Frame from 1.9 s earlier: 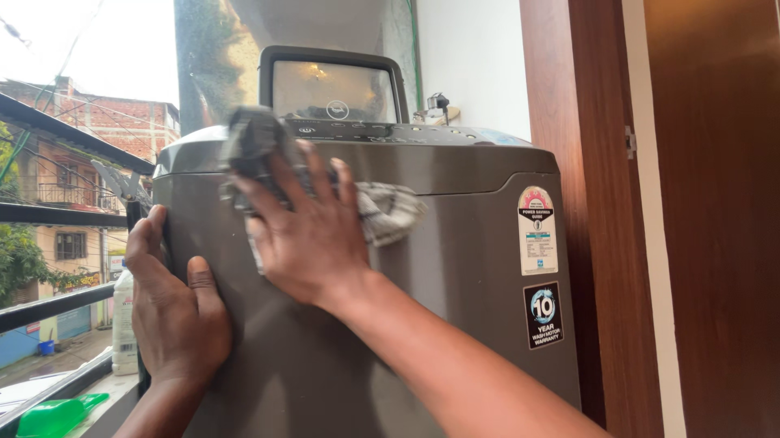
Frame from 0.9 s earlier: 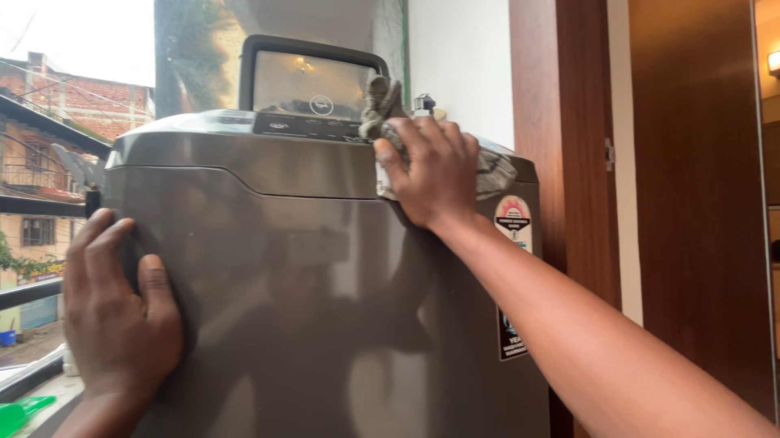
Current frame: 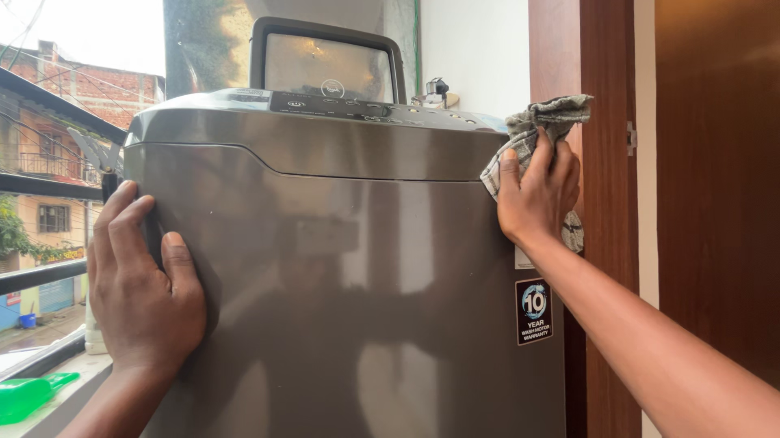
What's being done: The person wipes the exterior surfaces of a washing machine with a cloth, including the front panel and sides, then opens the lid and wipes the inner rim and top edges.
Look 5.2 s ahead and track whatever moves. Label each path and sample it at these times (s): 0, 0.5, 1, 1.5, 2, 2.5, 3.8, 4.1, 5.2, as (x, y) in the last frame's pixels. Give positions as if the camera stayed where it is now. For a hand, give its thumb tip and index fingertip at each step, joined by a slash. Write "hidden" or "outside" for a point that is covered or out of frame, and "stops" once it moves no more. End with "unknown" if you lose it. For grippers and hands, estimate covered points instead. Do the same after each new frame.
grey checked cloth: (536, 158) (483, 171) (395, 163) (285, 174) (222, 196) (351, 188) (487, 246) (359, 262) (395, 295)
left hand: (173, 240)/(144, 203) (167, 247)/(139, 209) (168, 245)/(141, 212) (164, 243)/(139, 211) (146, 247)/(128, 219) (134, 257)/(102, 221) (158, 253)/(134, 215) (165, 316)/(133, 265) (186, 369)/(146, 330)
right hand: (507, 155)/(545, 129) (442, 166)/(480, 126) (346, 178)/(367, 118) (228, 208)/(222, 139) (194, 254)/(162, 194) (306, 229)/(303, 172) (445, 258)/(471, 213) (301, 283)/(309, 226) (345, 328)/(350, 273)

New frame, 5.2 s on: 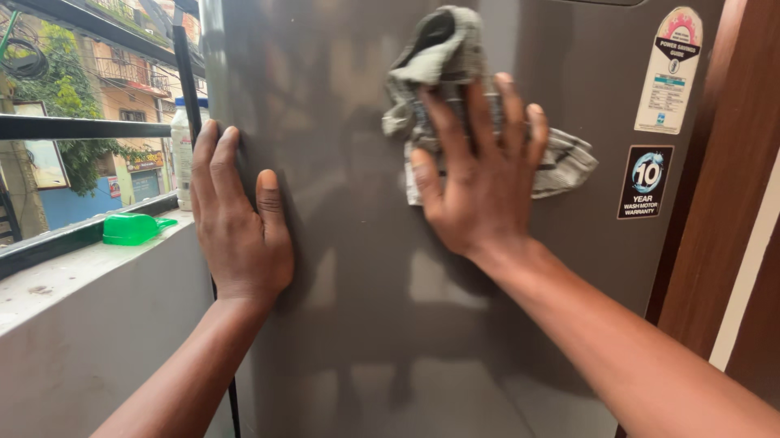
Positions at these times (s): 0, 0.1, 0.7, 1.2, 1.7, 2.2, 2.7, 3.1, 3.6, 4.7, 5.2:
grey checked cloth: (475, 122) (514, 120) (663, 208) (619, 200) (360, 258) (499, 225) (676, 231) (676, 233) (487, 236) (617, 246) (662, 248)
left hand: (267, 171)/(229, 129) (267, 173)/(229, 129) (264, 180)/(227, 135) (275, 220)/(237, 168) (281, 246)/(251, 188) (270, 244)/(235, 192) (277, 249)/(245, 197) stops
right hand: (417, 156)/(427, 95) (456, 154)/(478, 93) (635, 206)/(684, 182) (565, 197)/(614, 152) (329, 291)/(303, 242) (452, 240)/(469, 195) (636, 229)/(689, 201) (634, 227)/(687, 194) (433, 247)/(448, 193) (566, 257)/(610, 215) (636, 242)/(683, 218)

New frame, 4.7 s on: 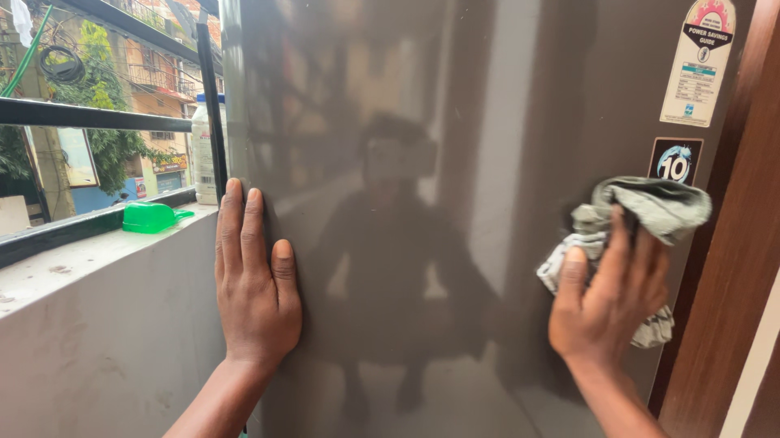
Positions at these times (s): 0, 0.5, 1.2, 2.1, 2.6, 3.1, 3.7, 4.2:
grey checked cloth: (628, 243) (679, 248) (494, 219) (268, 291) (352, 285) (497, 274) (646, 299) (662, 319)
left hand: (279, 241)/(252, 191) (282, 242)/(252, 190) (281, 285)/(242, 235) (298, 370)/(243, 331) (294, 368)/(236, 334) (287, 370)/(235, 331) (287, 363)/(241, 320) (287, 356)/(222, 301)
right hand: (574, 254)/(621, 212) (650, 242)/(702, 217) (440, 226)/(468, 174) (245, 344)/(223, 312) (309, 323)/(295, 281) (441, 299)/(464, 251) (595, 307)/(651, 272) (635, 315)/(679, 295)

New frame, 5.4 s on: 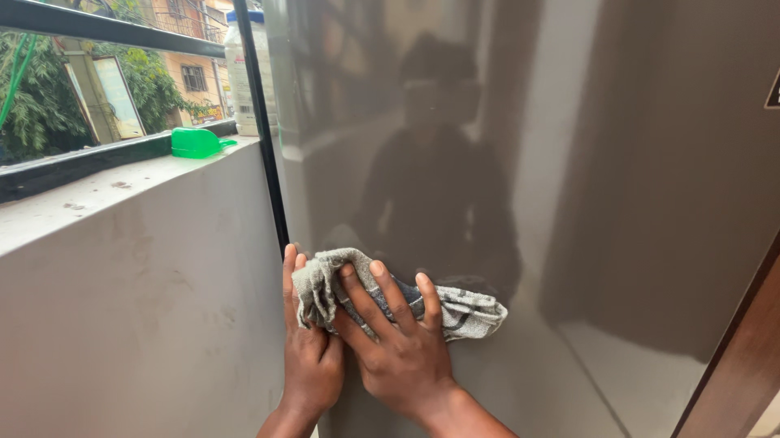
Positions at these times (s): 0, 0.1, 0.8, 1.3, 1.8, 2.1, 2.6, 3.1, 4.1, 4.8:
grey checked cloth: (388, 298) (387, 300) (544, 276) (698, 266) (711, 285) (694, 301) (587, 279) (385, 321) (696, 327) (637, 316)
left hand: (326, 319)/(319, 260) (324, 318)/(318, 261) (339, 303)/(298, 253) (340, 302)/(296, 249) (349, 311)/(298, 254) (358, 305)/(302, 251) (352, 306)/(303, 261) (308, 323)/(306, 283) (359, 330)/(305, 286) (339, 358)/(310, 310)
right hand: (357, 328)/(331, 303) (353, 328)/(327, 303) (485, 307)/(495, 270) (635, 285)/(682, 245) (660, 290)/(722, 265) (640, 304)/(703, 280) (536, 285)/(578, 246) (355, 351)/(341, 326) (647, 334)/(702, 306) (590, 311)/(645, 283)

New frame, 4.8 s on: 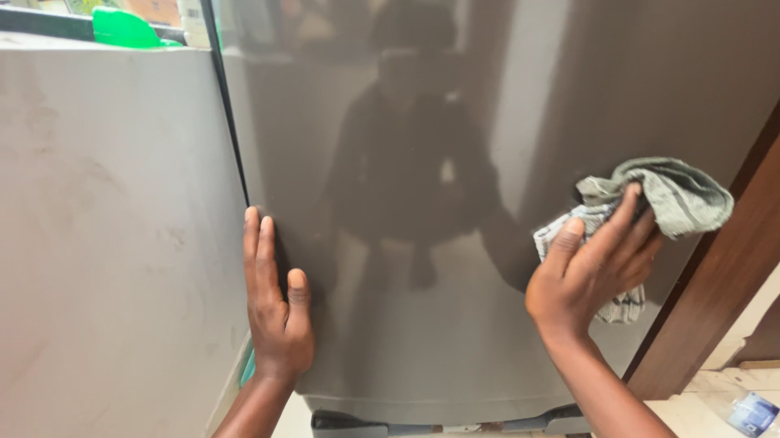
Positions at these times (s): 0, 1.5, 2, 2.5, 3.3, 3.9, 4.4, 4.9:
grey checked cloth: (628, 225) (451, 268) (622, 265) (622, 352) (420, 290) (398, 325) (531, 311) (617, 340)
left hand: (298, 269)/(266, 220) (300, 302)/(271, 258) (303, 297)/(263, 256) (305, 300)/(258, 261) (255, 287)/(242, 257) (299, 288)/(265, 252) (326, 297)/(259, 262) (327, 301)/(259, 271)
right hand: (578, 224)/(638, 191) (410, 293)/(420, 255) (576, 267)/(634, 245) (620, 329)/(657, 331) (371, 323)/(377, 281) (387, 354)/(370, 326) (498, 329)/(507, 288) (575, 346)/(627, 324)

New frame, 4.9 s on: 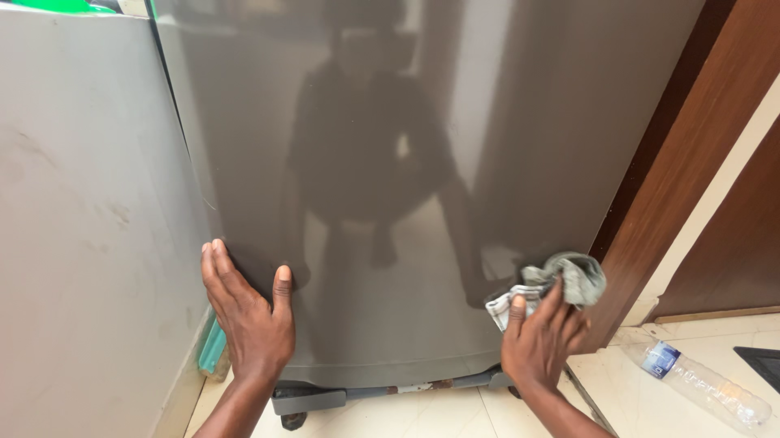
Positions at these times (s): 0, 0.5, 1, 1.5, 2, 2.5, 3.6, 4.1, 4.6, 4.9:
grey checked cloth: (551, 290) (517, 340) (453, 336) (336, 363) (339, 374) (417, 374) (548, 350) (519, 373) (434, 384) (362, 389)
left hand: (284, 268)/(213, 241) (287, 273)/(215, 246) (261, 308)/(232, 294) (222, 320)/(237, 321) (267, 329)/(240, 316) (275, 340)/(233, 325) (295, 356)/(243, 331) (303, 356)/(253, 337) (296, 359)/(253, 335) (296, 360)/(245, 334)
right hand: (516, 297)/(560, 276) (516, 327)/(560, 336) (428, 338)/(463, 316) (323, 383)/(310, 370) (313, 410)/(303, 399) (414, 401)/(378, 392) (554, 368)/(565, 334) (522, 373)/(565, 361) (427, 380)/(472, 375) (360, 379)/(410, 374)

